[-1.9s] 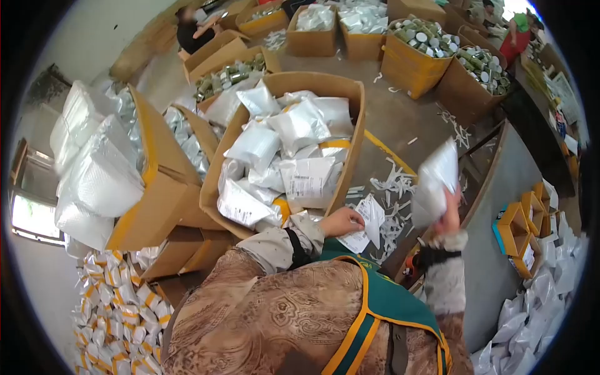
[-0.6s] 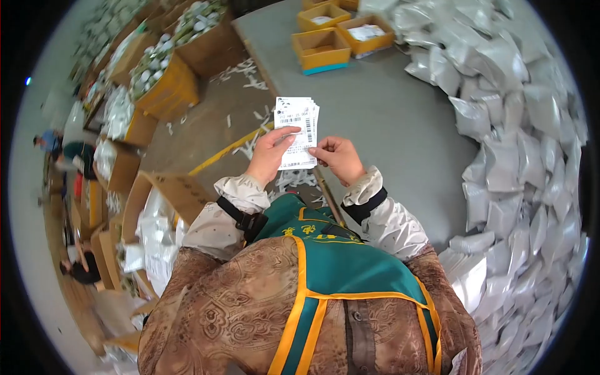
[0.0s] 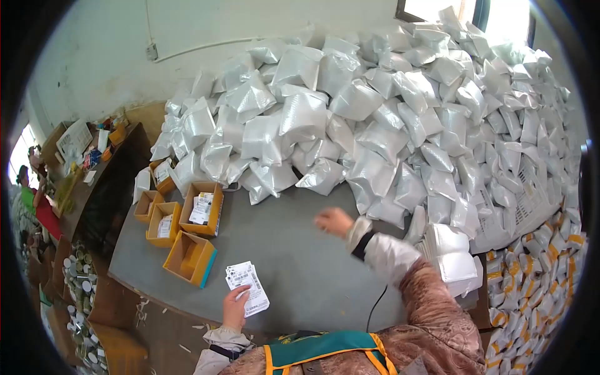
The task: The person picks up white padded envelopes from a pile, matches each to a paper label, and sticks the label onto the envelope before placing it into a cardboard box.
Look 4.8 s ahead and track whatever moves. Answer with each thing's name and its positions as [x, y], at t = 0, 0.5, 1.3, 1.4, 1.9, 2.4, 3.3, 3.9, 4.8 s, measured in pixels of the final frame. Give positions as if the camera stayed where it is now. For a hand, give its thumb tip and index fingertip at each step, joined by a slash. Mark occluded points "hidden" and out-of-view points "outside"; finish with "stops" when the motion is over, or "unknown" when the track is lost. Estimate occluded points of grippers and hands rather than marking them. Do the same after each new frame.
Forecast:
stack of paper shipping labels: [247, 288] [230, 281] [245, 298] [243, 299] [245, 296] [308, 291] [350, 292] [344, 303] [346, 303]
white padded envelope: hidden hidden [348, 264] [348, 268] [360, 281] [363, 286] [392, 293] stops
white padded envelope: hidden hidden [276, 227] [271, 243] stops
printed shipping label: hidden hidden hidden hidden hidden hidden [357, 291] [371, 285] [370, 287]
left hand: [249, 295]/[249, 287] [231, 286]/[232, 279] [245, 302]/[247, 296] [244, 302]/[245, 296] [245, 301]/[246, 293] [305, 297]/[311, 291] [350, 300]/[355, 287] [347, 300]/[348, 300] [348, 301]/[348, 301]
right hand: [315, 220]/[317, 221] [319, 118]/[338, 124] [329, 279]/[338, 279] [330, 284]/[341, 282] [370, 308]/[369, 303] [367, 311]/[373, 301] [358, 307]/[357, 309] [373, 298]/[370, 298] [362, 300]/[362, 298]

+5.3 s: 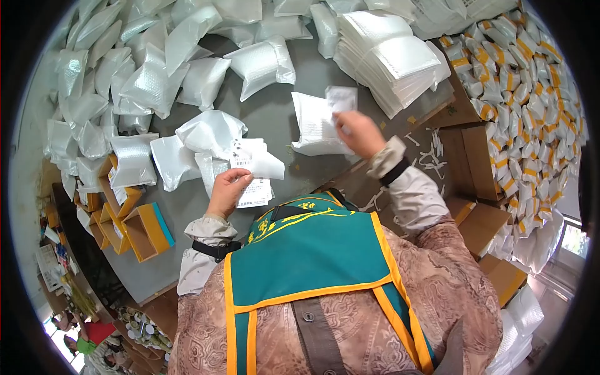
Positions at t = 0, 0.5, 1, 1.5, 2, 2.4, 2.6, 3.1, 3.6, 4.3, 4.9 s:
stack of paper shipping labels: [251, 178] [250, 178] [183, 230] [182, 237] [204, 192] [222, 185] [238, 181] [235, 173] [236, 192] [244, 190] [233, 220]
white padded envelope: [320, 125] [318, 124] [323, 111] [335, 113] stops
white padded envelope: [212, 132] [212, 132] [212, 132] [228, 122] [257, 144] [240, 168] stops
printed shipping label: [341, 105] [326, 118] [331, 104] [337, 108] stops
printed shipping label: hidden hidden hidden hidden hidden hidden hidden [238, 175] [241, 152] [239, 154] [275, 104]
white label backing paper: [267, 166] [265, 163] [181, 212] [182, 221] [212, 174] [234, 168] [242, 161] hidden hidden hidden hidden
left hand: [250, 178]/[251, 175] [250, 178]/[250, 175] [181, 233]/[179, 228] [182, 242]/[180, 237] [203, 197]/[204, 192] [223, 189]/[224, 184] [238, 186]/[240, 180] [235, 181]/[238, 171] [233, 189]/[235, 183] [242, 188]/[245, 183] [233, 222]/[233, 218]
right hand: [338, 127]/[339, 119] [310, 144]/[311, 115] [273, 141]/[272, 115] [258, 117]/[257, 114] [310, 142]/[308, 136] [278, 178]/[286, 185] [249, 158]/[252, 152] [258, 181]/[267, 180] [259, 160]/[262, 163] [250, 186]/[249, 172] [282, 85]/[281, 85]

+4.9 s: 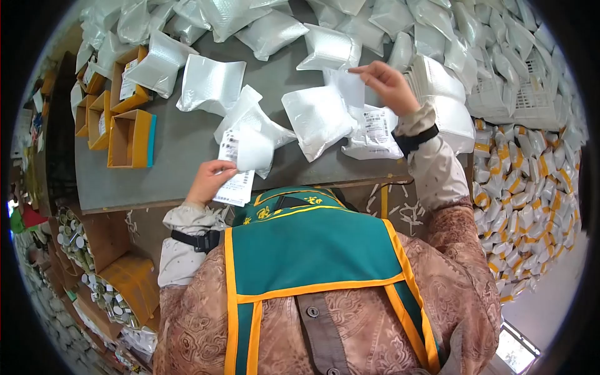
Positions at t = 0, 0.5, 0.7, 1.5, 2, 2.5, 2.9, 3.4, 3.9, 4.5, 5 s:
stack of paper shipping labels: [235, 171] [228, 172] [222, 176] [183, 190] [180, 174] [184, 159] [186, 159] [207, 172] [209, 173] [185, 208] [183, 204]
white padded envelope: [253, 127] [253, 127] [253, 127] [231, 140] [247, 131] stops
printed shipping label: [345, 89] [313, 108] [316, 113] [321, 113] stops
printed shipping label: hidden hidden hidden hidden hidden [184, 163] [204, 143] [206, 131] [205, 137] [240, 78] [246, 125]
white label backing paper: [254, 152] [242, 154] [234, 156] [185, 174] [182, 159] [275, 169] stops
left hand: [235, 172]/[236, 169] [227, 174]/[228, 170] [222, 180]/[222, 176] [181, 191]/[182, 186] [179, 176]/[181, 171] [186, 166]/[189, 156] [190, 159]/[191, 149] [205, 168]/[208, 163] [210, 169]/[213, 165] [185, 210]/[186, 206] [182, 206]/[183, 202]
right hand: [363, 78]/[360, 78] [313, 121]/[306, 101] [314, 140]/[303, 113] [250, 138]/[241, 109] [183, 157]/[189, 140] [244, 173]/[248, 170] [218, 155]/[225, 158] [222, 144]/[227, 147] [211, 170]/[211, 163] [262, 99]/[258, 96] [242, 149]/[231, 113]

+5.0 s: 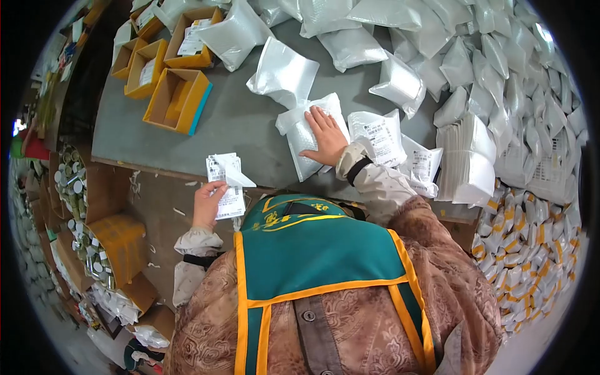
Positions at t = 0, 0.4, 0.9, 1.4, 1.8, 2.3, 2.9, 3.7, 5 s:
stack of paper shipping labels: [226, 187] [245, 167] [283, 148] [286, 146] [352, 253] [299, 309] [306, 279] [262, 183] [299, 244]
white padded envelope: [377, 139] [377, 139] [374, 142] [341, 151] [342, 302] [285, 348] [292, 351] stops
white padded envelope: [313, 135] [313, 135] [329, 134] [353, 215] [369, 282] hidden hidden hidden hidden
printed shipping label: [382, 140] [382, 140] [382, 136] [357, 147] [351, 315] [285, 357] hidden hidden hidden
printed shipping label: [321, 129] [330, 136] [338, 133] [356, 220] [365, 288] hidden hidden hidden hidden
white label backing paper: [237, 175] [256, 161] [291, 131] [301, 114] [379, 257] [307, 314] [311, 285] [276, 183] [301, 256]
left hand: [226, 188]/[226, 184] [243, 169]/[244, 165] [284, 143]/[284, 140] [292, 127]/[296, 127] [368, 249]/[370, 252] [302, 309]/[302, 308] [307, 278]/[308, 276] [260, 184]/[263, 180] [297, 241]/[299, 239]
right hand: [306, 150]/[309, 112] [350, 134]/[366, 111] [384, 134]/[384, 121] [366, 151]/[359, 135] [352, 319]/[354, 305] [279, 363]/[281, 360] [261, 363]/[268, 371] [418, 178]/[440, 179] [248, 362]/[246, 368]

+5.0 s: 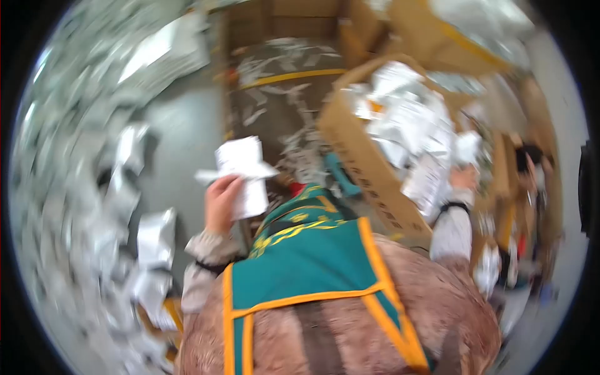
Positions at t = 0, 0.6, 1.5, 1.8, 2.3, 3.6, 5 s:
stack of paper shipping labels: [243, 178] [227, 239] [243, 334] [237, 323] [213, 313] [181, 253] [203, 244]
white padded envelope: [157, 238] [157, 238] [157, 238] [157, 238] [156, 244] [148, 221] [148, 221]
printed shipping label: hidden hidden hidden hidden [210, 318] [163, 232] [176, 242]
white label backing paper: [255, 171] [220, 224] [222, 278] hidden hidden hidden hidden
left hand: [238, 181]/[241, 179] [229, 238]/[230, 234] [245, 334]/[242, 333] [242, 319]/[235, 319] [218, 310]/[209, 311] [183, 247]/[176, 245] [202, 240]/[201, 238]
right hand: [451, 165]/[462, 165] [236, 205]/[236, 196] [229, 265]/[225, 271] [250, 281]/[246, 284] [176, 224]/[157, 221] [177, 220]/[184, 221] [196, 230]/[195, 231]

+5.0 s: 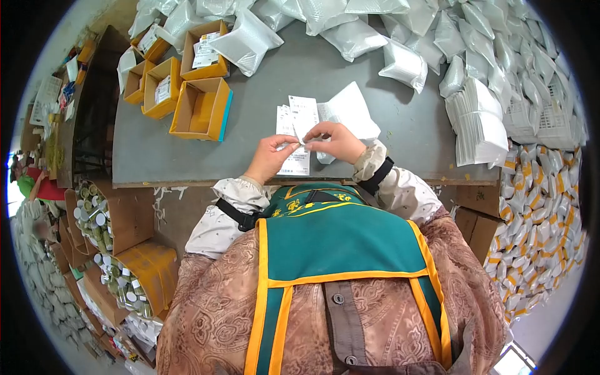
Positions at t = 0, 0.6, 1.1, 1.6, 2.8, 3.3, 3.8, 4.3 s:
stack of paper shipping labels: [292, 145] [279, 161] [257, 171] [256, 162] [289, 130] [300, 122] [277, 125] [275, 120]
white padded envelope: [348, 116] [348, 116] [348, 116] [343, 114] [428, 127] stops
white padded envelope: [404, 66] [404, 66] [404, 66] [404, 66] [363, 95] [351, 101] [338, 106] [318, 102]
printed shipping label: [304, 119] [348, 106] [350, 107] [350, 106] [439, 121] stops
white label backing paper: hidden [309, 146] [268, 164] [268, 154] [305, 121] [334, 132] hidden hidden
left hand: [297, 146]/[299, 144] [280, 167]/[281, 163] [258, 178]/[258, 174] [257, 167]/[257, 162] [294, 134]/[294, 130] [301, 129]/[305, 125] [275, 131]/[284, 122] [274, 126]/[275, 112]
right hand: [310, 145]/[309, 141] [363, 89]/[361, 93] [358, 130]/[357, 123] [328, 133]/[334, 98] [368, 113]/[387, 100] [345, 145]/[348, 142] [349, 120]/[363, 110] [298, 136]/[302, 137]

